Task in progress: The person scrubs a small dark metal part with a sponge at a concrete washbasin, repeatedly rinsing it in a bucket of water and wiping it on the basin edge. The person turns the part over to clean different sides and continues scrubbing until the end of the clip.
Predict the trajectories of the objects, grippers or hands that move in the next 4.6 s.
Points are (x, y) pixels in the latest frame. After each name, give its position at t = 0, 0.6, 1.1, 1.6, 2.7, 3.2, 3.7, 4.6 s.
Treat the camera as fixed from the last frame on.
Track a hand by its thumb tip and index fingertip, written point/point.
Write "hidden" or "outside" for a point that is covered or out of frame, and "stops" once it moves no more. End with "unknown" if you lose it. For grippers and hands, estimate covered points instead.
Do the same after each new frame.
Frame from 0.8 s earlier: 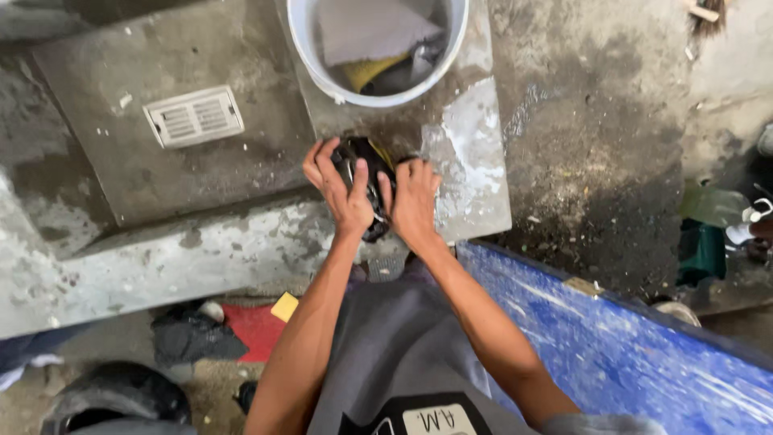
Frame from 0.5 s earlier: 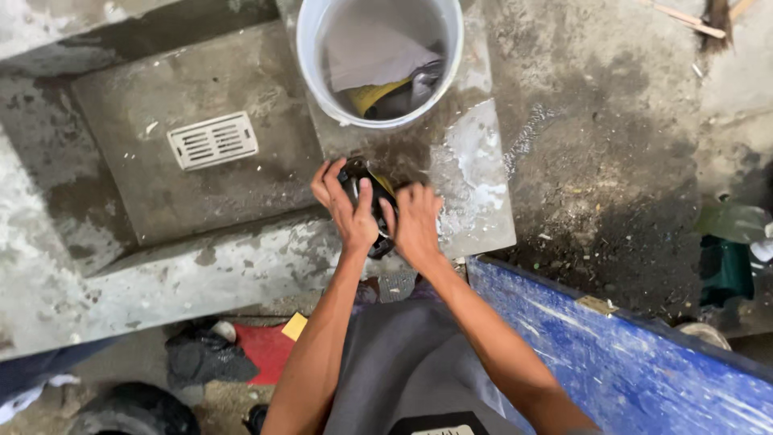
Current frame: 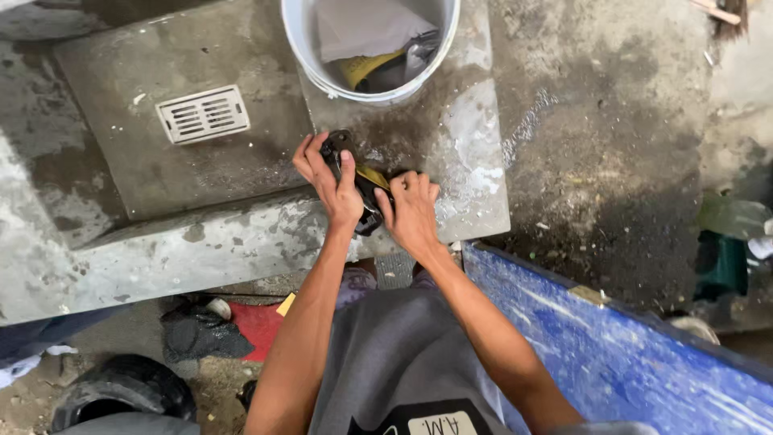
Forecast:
small dark metal part: (354, 181) (354, 184) (354, 183) (353, 186) (363, 201) (358, 191) (358, 210) (338, 183)
yellow and black sponge: (380, 181) (380, 164) (383, 179) (440, 154) (369, 129) (451, 162) (452, 176) (452, 83)
left hand: (345, 151)/(324, 135) (349, 151)/(328, 135) (349, 153)/(328, 138) (355, 177)/(306, 140) (376, 204)/(342, 157) (379, 199)/(338, 155) (451, 189)/(443, 166) (340, 187)/(347, 187)
right hand: (378, 190)/(390, 184) (381, 182)/(393, 174) (379, 188)/(390, 182) (439, 162)/(450, 174) (368, 138)/(381, 139) (451, 163)/(472, 147) (476, 190)/(490, 145) (426, 57)/(424, 35)

